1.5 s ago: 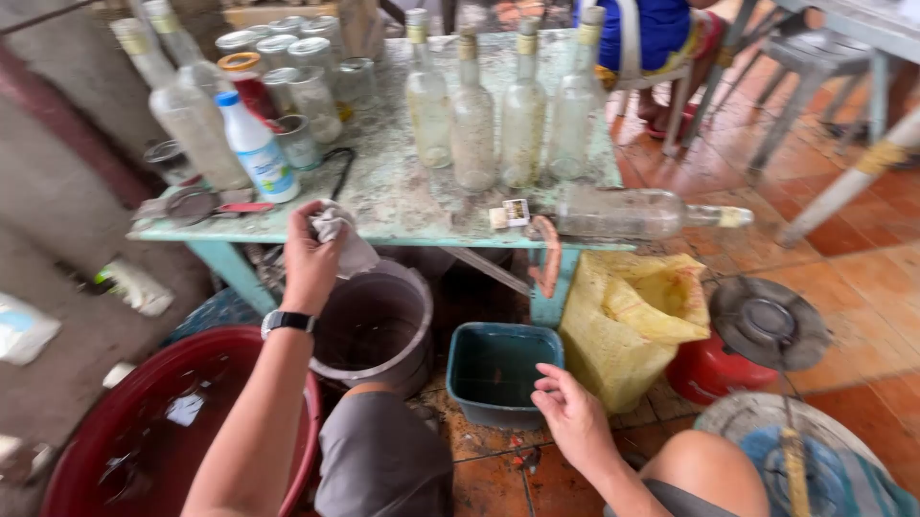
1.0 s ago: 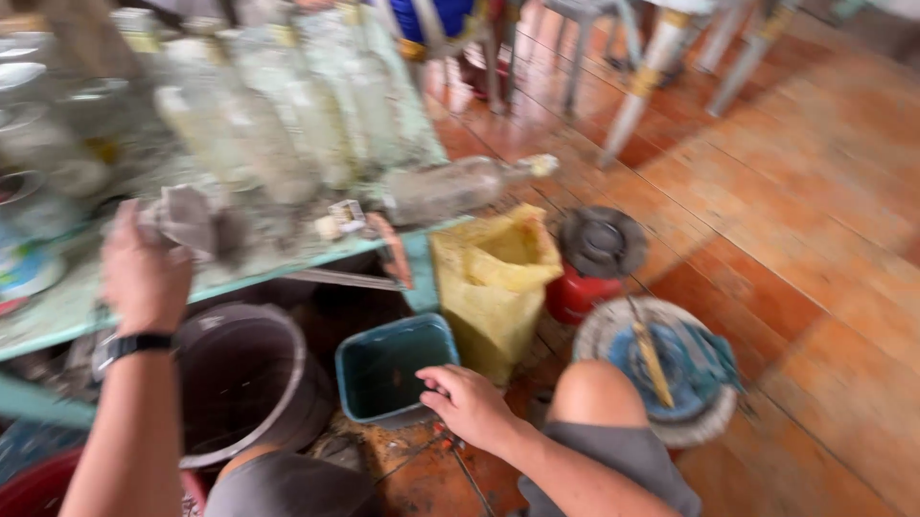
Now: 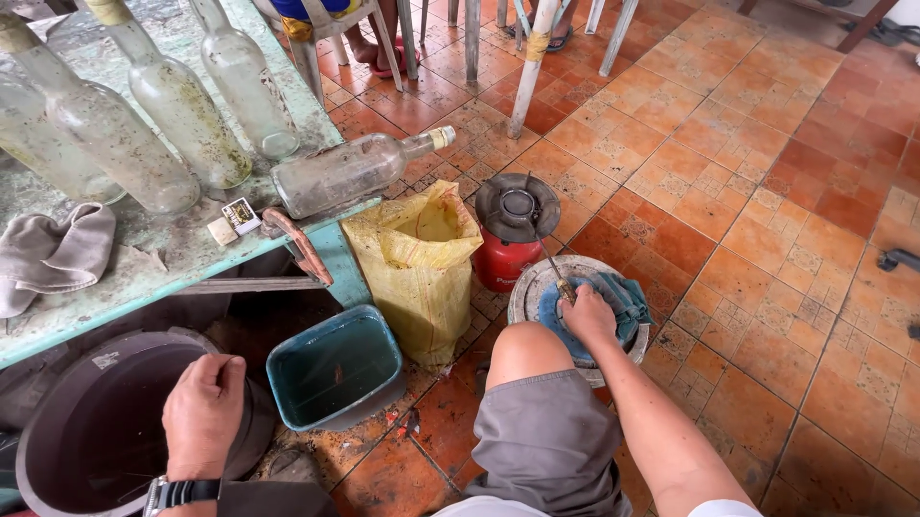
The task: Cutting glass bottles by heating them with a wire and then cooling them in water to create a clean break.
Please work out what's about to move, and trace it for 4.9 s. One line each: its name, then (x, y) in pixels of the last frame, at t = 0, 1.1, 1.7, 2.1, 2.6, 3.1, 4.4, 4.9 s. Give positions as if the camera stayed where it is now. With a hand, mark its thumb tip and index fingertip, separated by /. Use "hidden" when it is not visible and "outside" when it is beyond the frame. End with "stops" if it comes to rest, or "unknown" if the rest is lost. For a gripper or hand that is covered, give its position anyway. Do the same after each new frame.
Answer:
metal loop rod with wooden handle: (552, 264) (534, 188) (441, 262) (425, 267) stops
left hand: (234, 364)/(235, 369) (254, 290)/(259, 314) (338, 198)/(309, 136) (338, 206)/(323, 144) (343, 210)/(322, 143) (342, 211)/(319, 147) (333, 207)/(321, 147) (344, 202)/(323, 149)
right hand: (561, 300)/(579, 295) (536, 243)/(525, 250) (460, 306)/(445, 322) (445, 313)/(437, 333) (446, 310)/(444, 335) stops

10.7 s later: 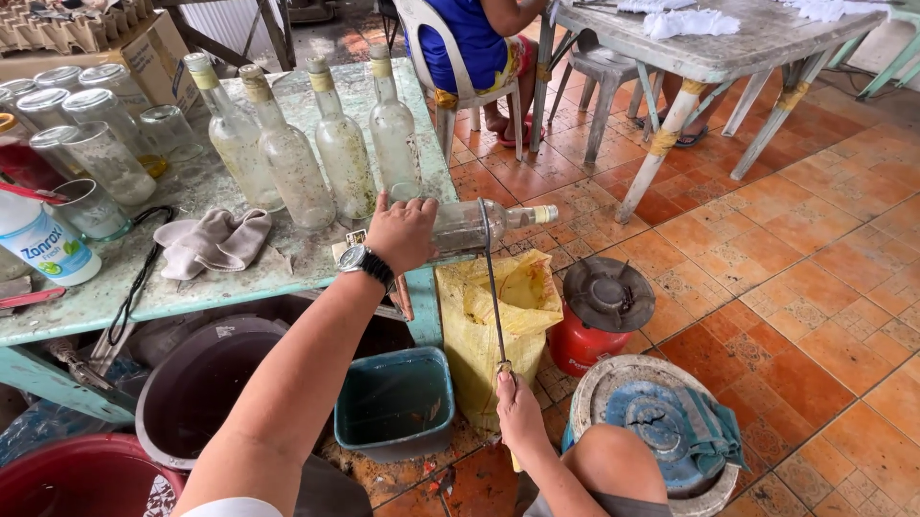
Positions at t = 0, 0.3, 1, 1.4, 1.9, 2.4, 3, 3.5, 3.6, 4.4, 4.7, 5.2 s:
left hand: (440, 252)/(434, 205) (433, 251)/(433, 202) (439, 248)/(431, 211) (435, 253)/(433, 203) (433, 252)/(434, 204) (419, 249)/(431, 207) (425, 246)/(432, 204) (418, 252)/(431, 203) (432, 252)/(434, 202) (437, 252)/(432, 206) (432, 249)/(435, 200) (424, 239)/(433, 204)

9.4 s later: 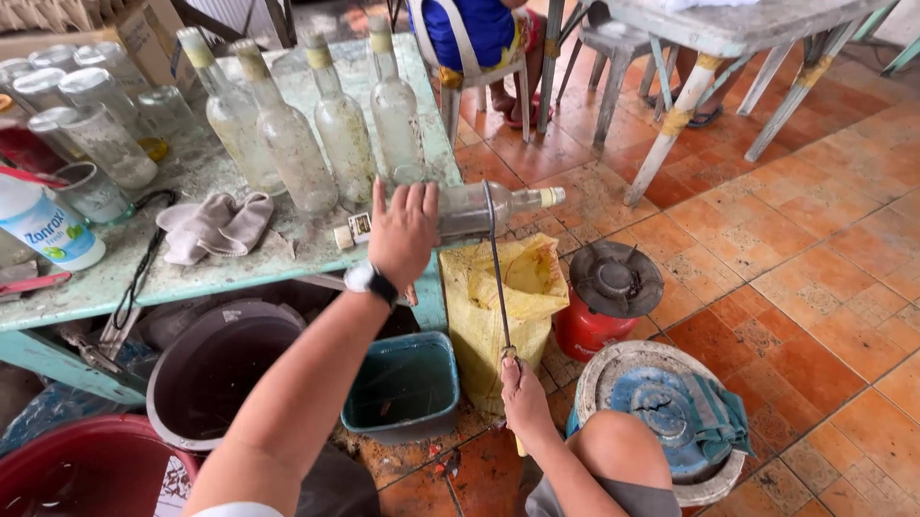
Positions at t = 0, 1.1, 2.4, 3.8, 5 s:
metal loop rod with wooden handle: (503, 310) (521, 317) (600, 288) (650, 351) (645, 347)
clear glass bottle: (460, 208) (457, 210) (386, 374) (380, 386) (360, 388)
left hand: (438, 234)/(436, 181) (429, 247)/(427, 190) (381, 404)/(354, 356) (381, 406)/(360, 365) (360, 409)/(337, 370)
right hand: (510, 357)/(506, 385) (525, 356)/(511, 383) (592, 335)/(568, 348) (656, 395)/(668, 394) (649, 394)/(664, 388)

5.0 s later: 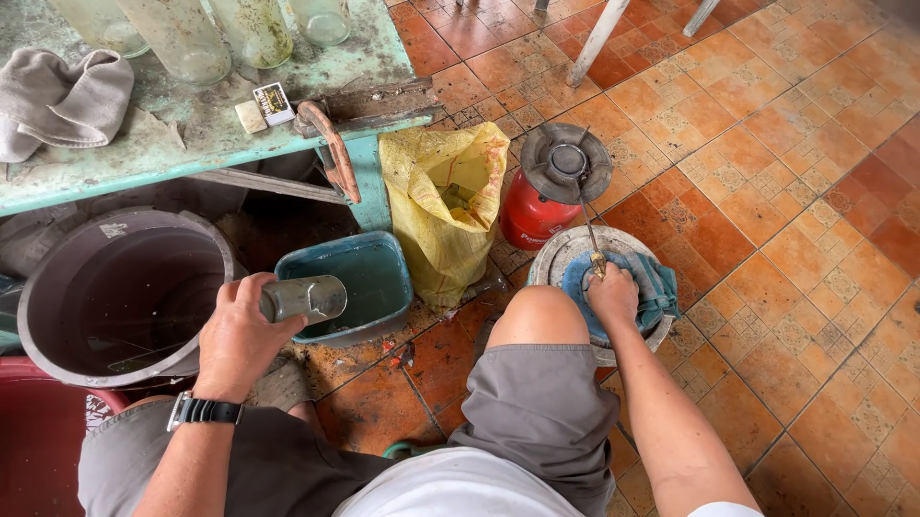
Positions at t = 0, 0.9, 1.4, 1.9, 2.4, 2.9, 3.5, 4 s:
clear glass bottle: (303, 299) (303, 300) (299, 299) (83, 310) outside outside hidden hidden
left hand: (308, 321)/(272, 281) (306, 319)/(271, 280) (302, 320)/(269, 280) (100, 342)/(9, 316) outside outside outside (74, 309)/(89, 300)
right hand: (594, 276)/(607, 269) (586, 276)/(600, 273) (586, 266)/(617, 257) (495, 265)/(484, 240) (460, 291)/(457, 277) (439, 301)/(437, 292) (398, 308)/(398, 304) (416, 303)/(419, 305)

